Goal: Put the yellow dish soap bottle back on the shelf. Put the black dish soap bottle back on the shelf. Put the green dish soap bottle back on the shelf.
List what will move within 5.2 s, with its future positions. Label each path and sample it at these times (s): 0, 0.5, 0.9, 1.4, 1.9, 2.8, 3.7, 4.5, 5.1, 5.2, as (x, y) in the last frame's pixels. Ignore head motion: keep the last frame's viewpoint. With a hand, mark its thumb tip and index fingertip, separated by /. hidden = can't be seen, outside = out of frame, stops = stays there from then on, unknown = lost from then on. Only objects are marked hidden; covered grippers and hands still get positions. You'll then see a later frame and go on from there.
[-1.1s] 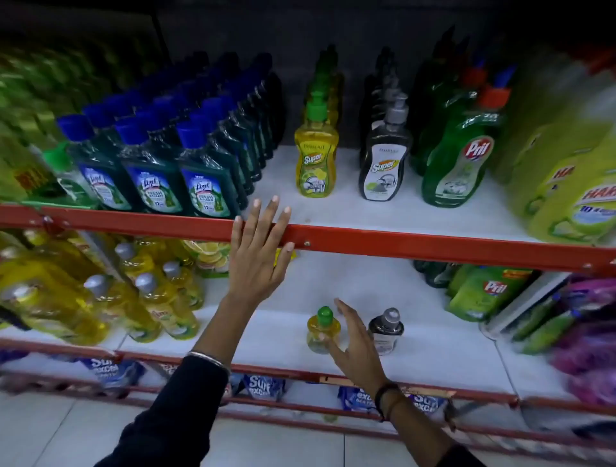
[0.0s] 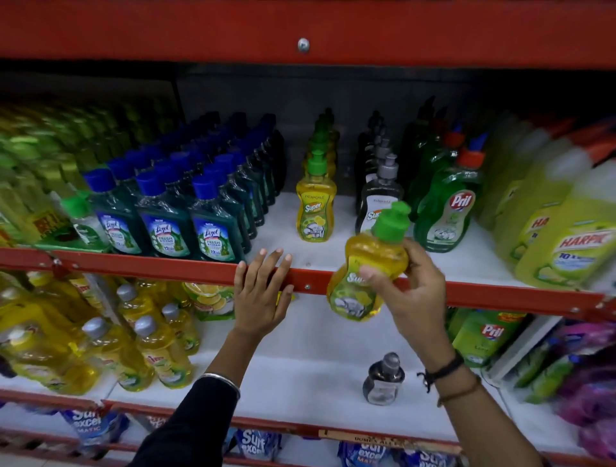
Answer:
yellow dish soap bottle with green cap: (367, 267) (321, 224) stops
black dish soap bottle with grey cap: (384, 381) (384, 381) (384, 381) (384, 381) (392, 375) (389, 230) stops
green Pril dish soap bottle: hidden hidden hidden outside outside outside outside outside (583, 217) (532, 220)
left hand: (287, 275)/(282, 246) (289, 275)/(284, 247) (289, 275)/(283, 247) (289, 276)/(282, 249) (288, 276)/(279, 249) (289, 275)/(281, 248) (387, 231)/(369, 190) (386, 234)/(372, 193) stops
right hand: (362, 268)/(375, 237) (311, 217)/(327, 199) (330, 222)/(346, 203) (379, 379)/(398, 344) (385, 386)/(388, 358) (381, 224)/(400, 201) outside outside (535, 203)/outside (489, 206)/(574, 189)

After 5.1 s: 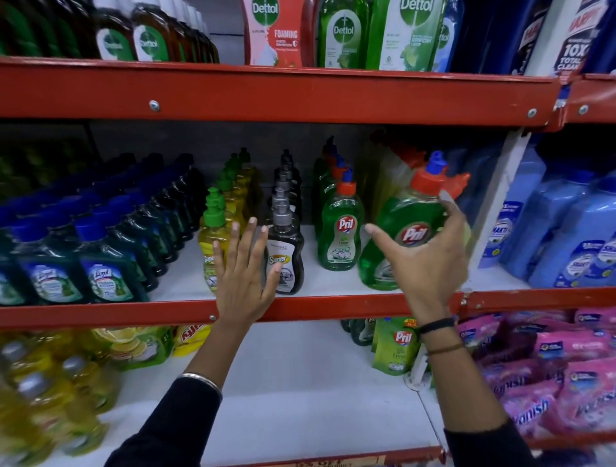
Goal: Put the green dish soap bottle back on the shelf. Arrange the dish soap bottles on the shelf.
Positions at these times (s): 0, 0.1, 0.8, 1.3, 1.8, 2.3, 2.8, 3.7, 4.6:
green Pril dish soap bottle: (404, 231) (377, 236) (343, 247) stops
left hand: (277, 258)/(261, 223) (278, 259)/(262, 223) (336, 287)/(322, 245) (330, 254)/(326, 230) (330, 257)/(327, 232) (257, 236)/(266, 218) (225, 248)/(261, 224) (157, 242)/(190, 233) (118, 247)/(188, 237)
right hand: (372, 222)/(441, 200) (345, 227)/(409, 209) (397, 232)/(378, 235) (420, 249)/(370, 233) (417, 249)/(370, 232) (317, 260)/(305, 241) (323, 248)/(296, 242) (237, 272)/(240, 248) (245, 246)/(231, 242)

